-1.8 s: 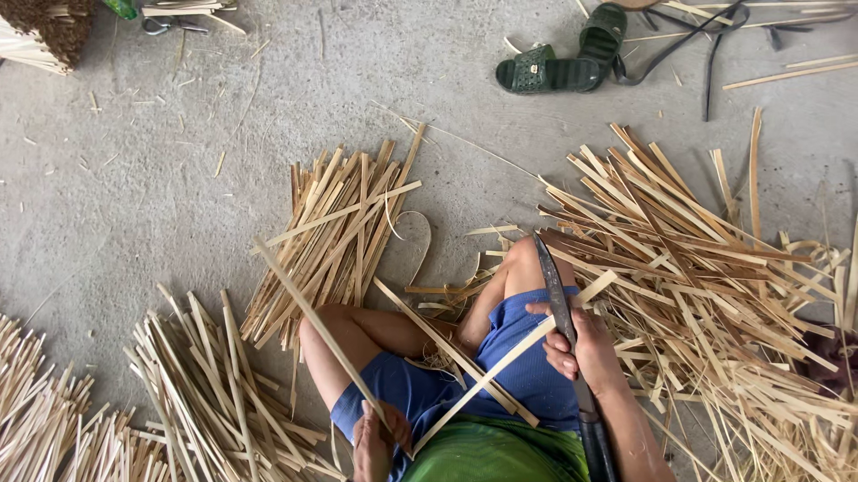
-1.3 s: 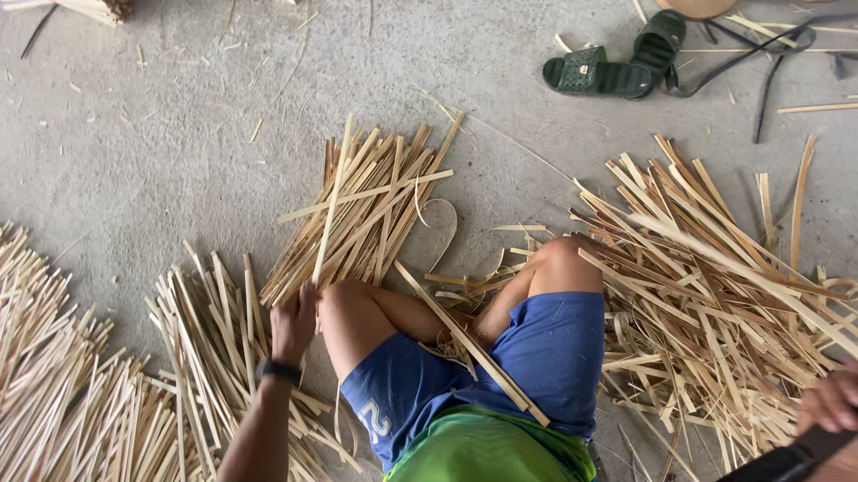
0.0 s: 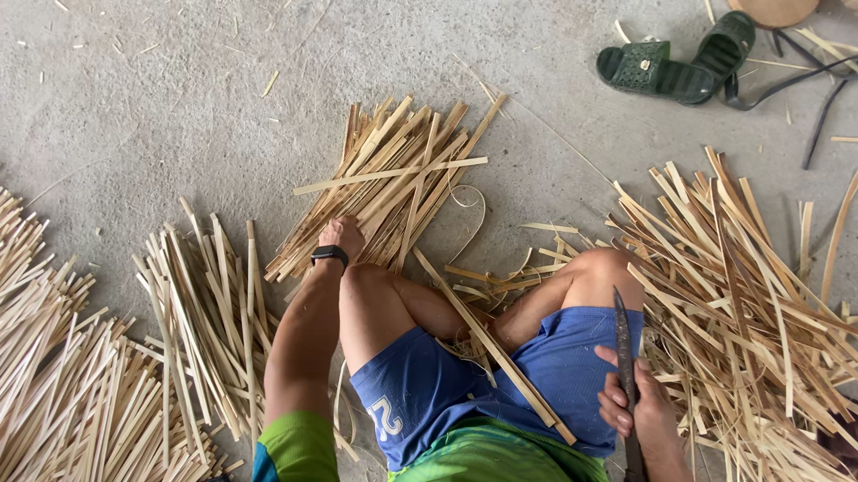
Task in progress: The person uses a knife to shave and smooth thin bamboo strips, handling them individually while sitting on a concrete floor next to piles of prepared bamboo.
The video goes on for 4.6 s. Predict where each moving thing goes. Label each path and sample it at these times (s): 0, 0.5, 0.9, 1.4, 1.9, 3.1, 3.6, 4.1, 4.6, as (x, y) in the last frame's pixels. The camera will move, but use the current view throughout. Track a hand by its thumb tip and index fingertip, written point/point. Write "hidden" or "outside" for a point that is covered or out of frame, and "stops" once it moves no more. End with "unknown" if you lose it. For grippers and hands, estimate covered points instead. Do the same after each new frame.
long dark knife: (627, 388) (605, 381) (606, 375) (603, 371) (600, 364) (603, 359) (614, 363) (570, 358) (548, 354)
flat bamboo strip: (493, 348) (493, 348) (493, 348) (493, 348) (493, 348) (498, 337) (500, 304) (511, 275) (505, 272)
small bunch of bamboo strips: (416, 171) (421, 171) (428, 168) (449, 205) (388, 162) hidden hidden hidden hidden
left hand: (356, 228)/(354, 225) (407, 235)/(384, 213) (398, 211)/(390, 197) (437, 218)/(425, 203) (366, 181)/(369, 170) (520, 373)/(535, 365) (519, 344)/(546, 333) (508, 281)/(519, 264) (501, 278)/(510, 263)
right hand: (638, 360)/(600, 349) (613, 346)/(577, 344) (613, 341)/(576, 339) (613, 342)/(573, 339) (612, 338)/(571, 338) (614, 339)/(575, 338) (630, 336)/(583, 327) (583, 345)/(545, 290) (552, 335)/(534, 363)

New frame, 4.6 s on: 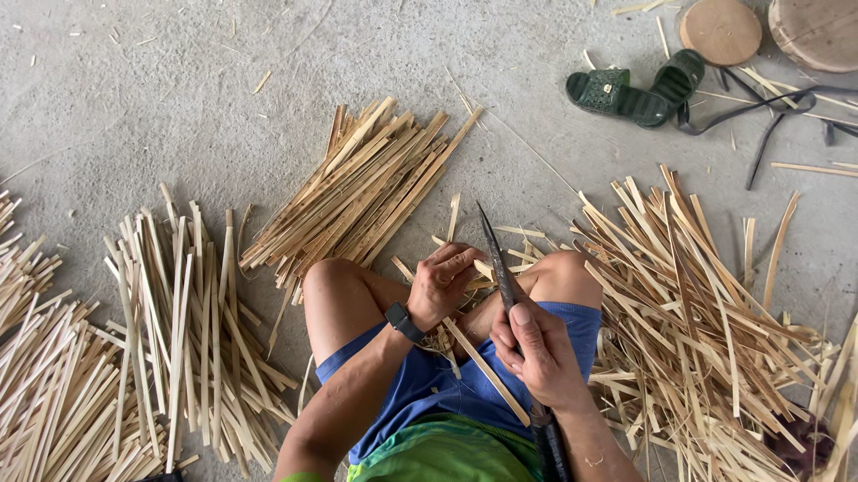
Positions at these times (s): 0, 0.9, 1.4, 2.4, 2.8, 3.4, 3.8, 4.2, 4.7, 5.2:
long dark knife: (517, 328) (508, 335) (516, 328) (588, 353) (557, 340) (743, 421) (644, 474) (515, 408) (668, 410) (549, 387)
flat bamboo strip: (480, 266) (471, 279) (484, 269) (453, 251) (540, 277) (368, 396) (515, 264) (585, 320) (309, 238) (467, 308)
thin bamboo sliver: hidden hidden hidden (531, 263) (570, 278) (679, 341) hidden hidden hidden hidden
left hand: (476, 270)/(485, 254) (471, 276)/(477, 256) (480, 272)/(489, 260) (445, 264)/(456, 260) (492, 317)/(482, 308) (341, 322)/(359, 348) (442, 332)/(442, 345) (453, 355)/(455, 366) (291, 325)/(303, 330) (495, 379)/(488, 360)
right hand: (521, 309)/(505, 339) (499, 318)/(488, 339) (502, 317)/(497, 263) (590, 301)/(584, 298) (580, 290)/(536, 326) (846, 391)/(754, 361) (680, 373)/(632, 350) (503, 360)/(486, 369) (701, 343)/(676, 341) (540, 329)/(524, 352)

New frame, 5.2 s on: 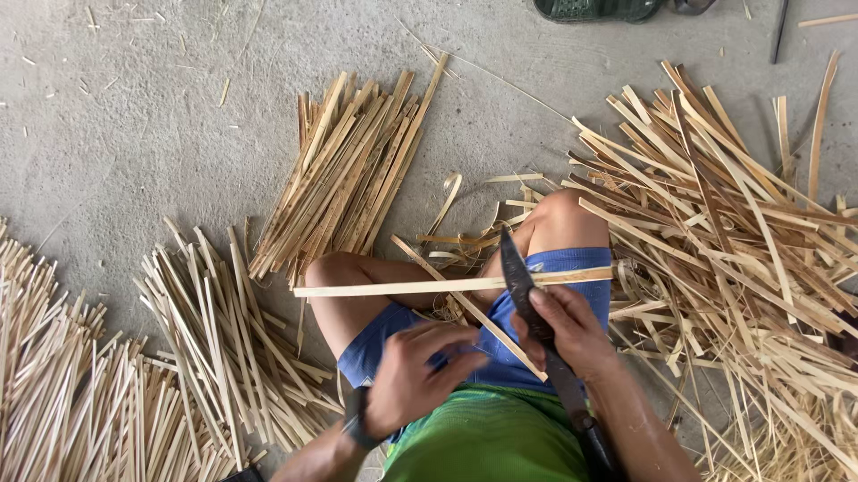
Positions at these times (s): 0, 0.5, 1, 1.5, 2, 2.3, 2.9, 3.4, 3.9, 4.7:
long dark knife: (552, 348) (505, 383) (539, 364) (612, 343) (517, 366) (530, 350) (614, 340) (598, 321) (568, 298) (519, 292)
flat bamboo strip: (452, 284) (513, 290) (428, 346) (378, 268) (436, 323) (415, 341) (302, 317) hidden hidden hidden
flat bamboo strip: (469, 308) (469, 308) (469, 308) (469, 308) (469, 308) (469, 308) (469, 308) (447, 294) (401, 260) (406, 246)
left hand: (482, 356)/(476, 336) (409, 359)/(411, 366) (324, 398)/(336, 389) (310, 344)/(325, 352) (348, 379)/(363, 379) (315, 397)/(331, 393) (311, 331)/(294, 314) (477, 306)/(483, 299) (443, 253)/(443, 232) (420, 251)/(444, 215)
right hand: (532, 290)/(521, 315) (479, 330)/(473, 358) (531, 313)/(508, 326) (611, 289)/(597, 265) (494, 311)/(478, 331) (522, 305)/(503, 327) (607, 277)/(600, 274) (590, 293)/(586, 253) (564, 290)/(548, 264) (532, 275)/(515, 302)

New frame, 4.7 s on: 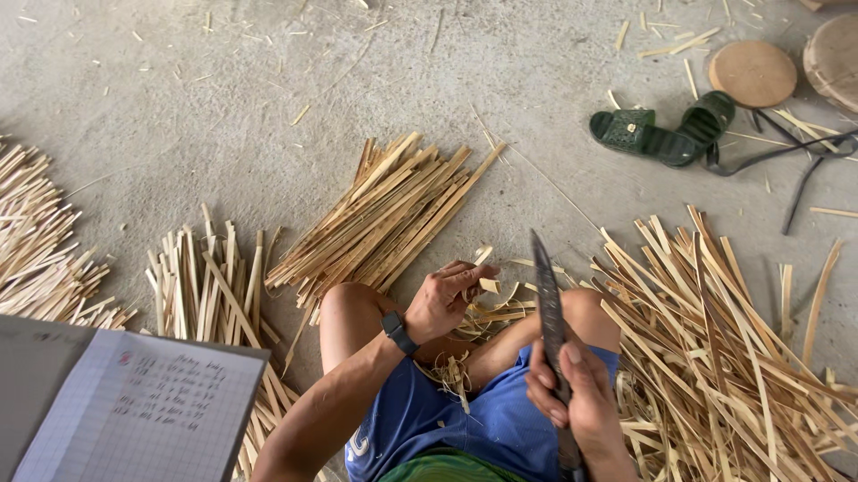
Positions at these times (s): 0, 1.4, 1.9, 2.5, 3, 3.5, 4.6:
long dark knife: (556, 355) (523, 362) (531, 349) (541, 368) (616, 386) (524, 377) hidden
flat bamboo strip: (483, 283) (494, 300) (512, 303) (565, 299) (496, 245) (527, 246) (252, 193)
thin bamboo sliver: hidden hidden hidden hidden (548, 287) (513, 329) hidden
left hand: (462, 295)/(497, 268) (472, 304)/(497, 274) (483, 312)/(497, 274) (518, 305)/(513, 302) (427, 261)/(451, 261) (441, 334)/(435, 342) (321, 297)/(325, 283)
right hand: (574, 342)/(548, 364) (517, 345)/(494, 343) (524, 332)/(516, 284) (524, 351)/(511, 327) (619, 330)/(620, 337) (546, 314)/(503, 353) (750, 391)/(680, 372)

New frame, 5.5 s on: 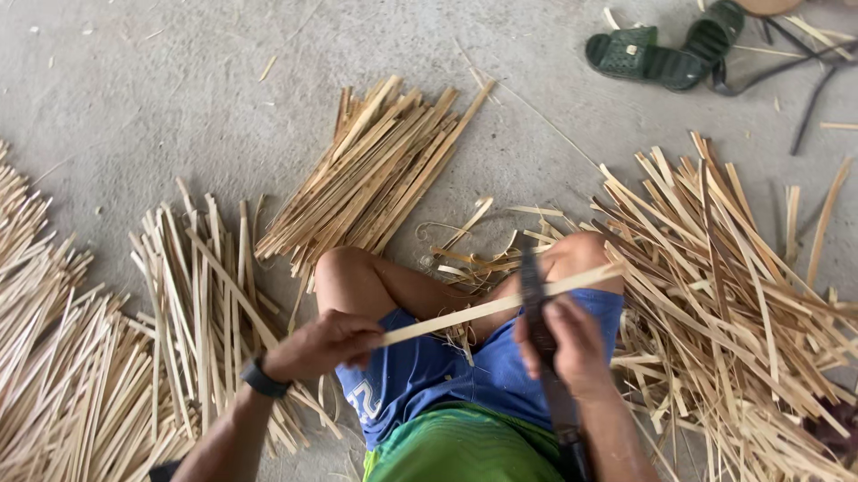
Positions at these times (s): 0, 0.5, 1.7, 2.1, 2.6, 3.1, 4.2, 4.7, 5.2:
long dark knife: (550, 368) (541, 373) (581, 372) (559, 366) (542, 356) (556, 339) (511, 331) (519, 323) (512, 326)
flat bamboo strip: (493, 307) (457, 322) (295, 273) hidden hidden hidden hidden hidden hidden
flat bamboo strip: hidden hidden hidden (307, 242) (281, 227) (427, 203) (474, 264) (481, 264) (470, 257)
left hand: (379, 341)/(383, 343) (332, 362)/(345, 353) (275, 313)/(283, 306) (328, 246)/(322, 233) (307, 219)/(304, 215) (441, 191)/(427, 156) (473, 271)/(483, 239) (471, 265)/(478, 241) (474, 270)/(472, 238)
right hand: (549, 309)/(521, 324) (540, 313)/(516, 338) (587, 336)/(575, 313) (553, 323)/(544, 313) (531, 326)/(529, 329) (556, 293)/(535, 271) (504, 306)/(484, 328) (512, 314)/(499, 326) (502, 312)/(478, 281)

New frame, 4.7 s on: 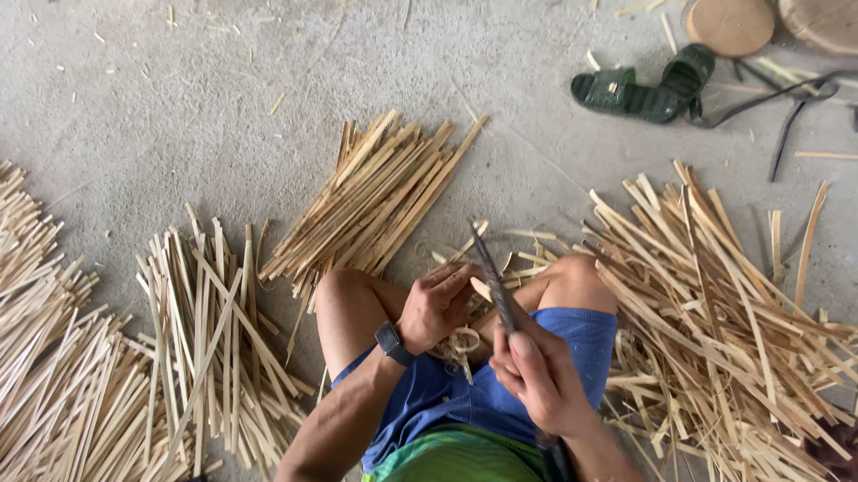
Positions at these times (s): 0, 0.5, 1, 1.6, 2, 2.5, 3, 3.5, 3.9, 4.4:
long dark knife: (516, 341) (510, 343) (530, 345) (618, 352) (621, 374) (753, 407) (550, 384) (512, 406) (554, 392) (522, 407)
flat bamboo strip: (480, 287) (469, 281) (476, 271) (424, 252) (416, 241) (347, 254) (476, 313) (551, 315) (473, 333) (432, 356)
thin bamboo sliver: hidden hidden hidden (528, 259) (526, 260) (778, 290) hidden hidden hidden hidden
left hand: (470, 288)/(477, 264) (473, 293)/(471, 263) (466, 272)/(483, 268) (401, 253)/(425, 264) (431, 266)/(432, 254) (392, 246)/(396, 236) (452, 381)/(451, 354) (419, 360)/(422, 367) (345, 361)/(356, 355) (431, 361)/(436, 356)
right hand: (510, 332)/(497, 345) (500, 329)/(477, 301) (522, 305)/(506, 333) (615, 268)/(608, 292) (601, 265)/(591, 285) (798, 356)/(753, 351) (539, 320)/(517, 346) (500, 347)/(481, 359) (556, 334)/(530, 339) (503, 356)/(480, 360)

